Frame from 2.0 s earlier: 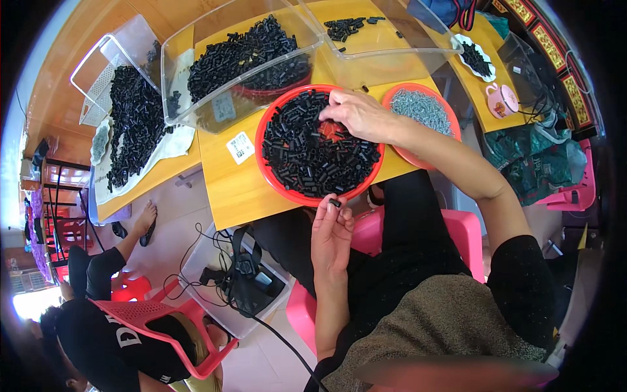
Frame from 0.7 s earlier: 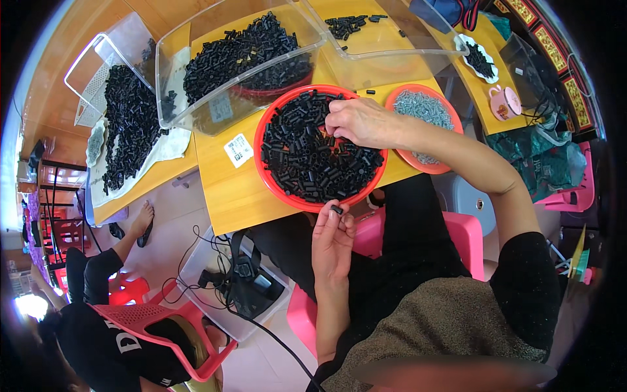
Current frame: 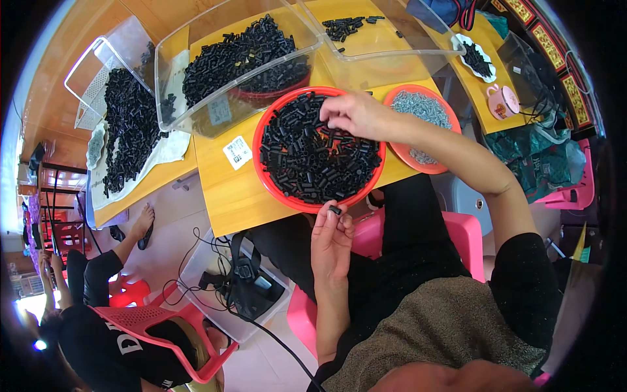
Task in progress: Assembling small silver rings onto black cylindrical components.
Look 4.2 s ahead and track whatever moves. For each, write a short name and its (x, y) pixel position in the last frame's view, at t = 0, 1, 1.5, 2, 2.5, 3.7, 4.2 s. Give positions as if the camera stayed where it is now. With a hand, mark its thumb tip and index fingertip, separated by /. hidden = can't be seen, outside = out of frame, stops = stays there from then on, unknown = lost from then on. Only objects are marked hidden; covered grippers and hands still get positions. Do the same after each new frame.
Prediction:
right hand: (336, 129)/(334, 122) (361, 139)/(358, 131) (351, 121)/(352, 116) (356, 138)/(355, 135) (347, 160)/(338, 145) (356, 161)/(358, 154) (354, 148)/(355, 139)

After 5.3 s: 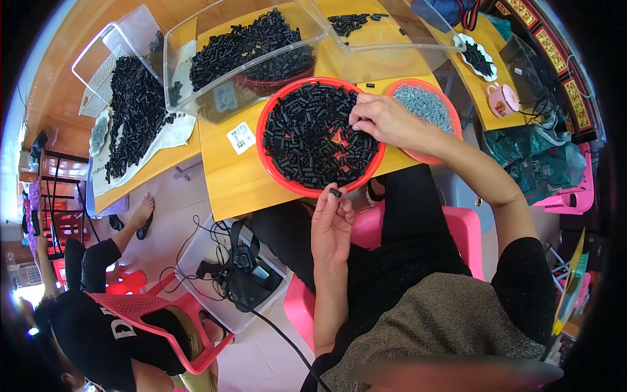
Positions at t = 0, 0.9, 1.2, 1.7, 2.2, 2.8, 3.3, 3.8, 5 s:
black cylindrical housing: (335, 193) (335, 192) (335, 193) (331, 192) (333, 198) (332, 199) (333, 201) (332, 202) (337, 208)
small black plunger insert: hidden hidden hidden (346, 186) (344, 203) (343, 203) (345, 205) (344, 208) (347, 211)
left hand: (328, 196)/(332, 184) (329, 197)/(332, 185) (328, 197)/(331, 185) (326, 198)/(327, 185) (327, 202)/(327, 190) (330, 205)/(325, 193) (331, 204)/(325, 195) (331, 206)/(325, 196) (336, 212)/(330, 201)
right hand: (360, 126)/(359, 123) (338, 131)/(339, 128) (335, 131)/(335, 129) (356, 194)/(357, 185) (354, 212)/(357, 202) (355, 212)/(354, 201) (358, 214)/(358, 203) (355, 215)/(361, 205) (355, 216)/(354, 212)

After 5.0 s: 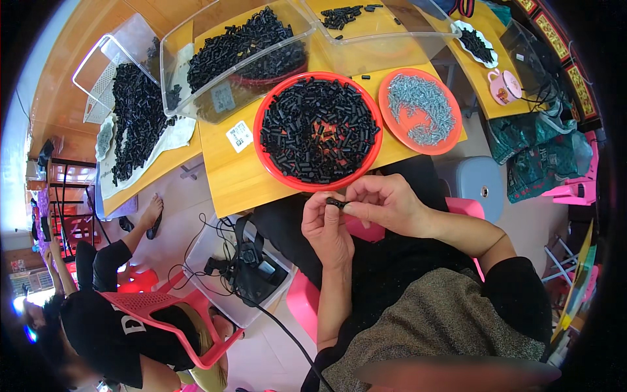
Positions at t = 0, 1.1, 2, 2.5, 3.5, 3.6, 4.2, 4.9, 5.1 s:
black cylindrical housing: (333, 202) (364, 200) (378, 212) hidden hidden hidden hidden hidden hidden
small black plunger insert: (343, 205) (368, 206) hidden hidden hidden hidden hidden hidden hidden
left hand: (332, 206)/(326, 195) (363, 202)/(352, 187) (377, 208)/(385, 197) (366, 202)/(382, 202) (332, 188)/(335, 182) (325, 190)/(319, 176) (335, 193)/(336, 180) stops
right hand: (350, 209)/(350, 206) (376, 213)/(364, 195) (387, 221)/(391, 195) (384, 222)/(380, 198) (331, 135)/(337, 132) (332, 154)/(339, 151) (421, 112)/(423, 113) stops

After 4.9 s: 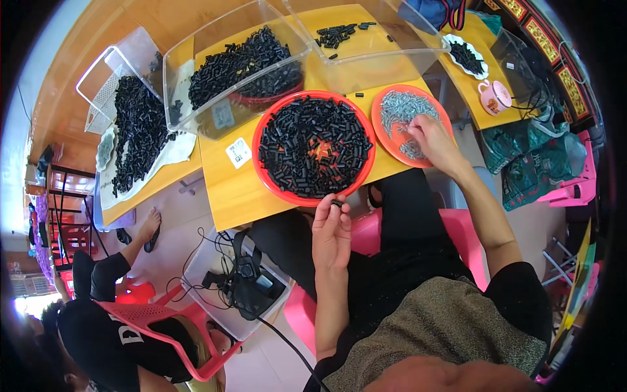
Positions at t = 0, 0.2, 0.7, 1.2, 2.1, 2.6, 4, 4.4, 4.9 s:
black cylindrical housing: (337, 203) (335, 203) (334, 206) (337, 206) (347, 208) (361, 216) (317, 205) (324, 204) (326, 206)
small silver spring: hidden (404, 130) (344, 211) (345, 209) hidden hidden hidden hidden hidden
small black plunger insert: hidden hidden hidden hidden hidden hidden (330, 182) (339, 201) (337, 205)
left hand: (331, 207)/(330, 195) (331, 209)/(330, 197) (330, 211)/(328, 196) (332, 210)/(328, 196) (343, 213)/(341, 203) (356, 218)/(348, 205) (310, 211)/(310, 197) (317, 210)/(319, 198) (320, 211)/(321, 199)
right hand: (413, 130)/(416, 130) (414, 131)/(417, 130) (355, 214)/(359, 206) (354, 213)/(358, 207) (366, 212)/(369, 201) (371, 208)/(367, 200) (340, 188)/(337, 179) (344, 207)/(336, 200) (342, 210)/(341, 201)

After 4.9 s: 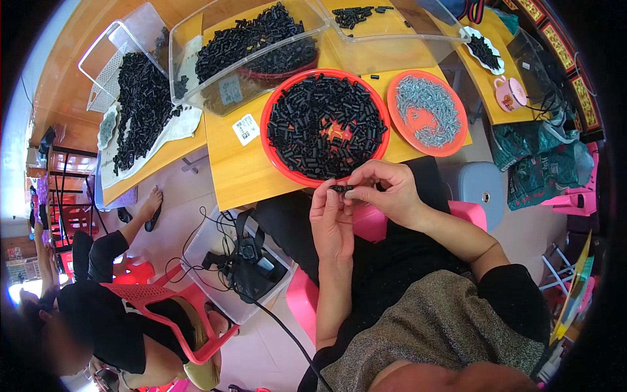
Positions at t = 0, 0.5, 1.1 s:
black cylindrical housing: (336, 188) (338, 192) (350, 190)
left hand: (329, 193)/(331, 181) (334, 195)/(330, 183) (353, 195)/(348, 181)
right hand: (353, 193)/(353, 184) (357, 198)/(359, 189) (371, 203)/(364, 193)

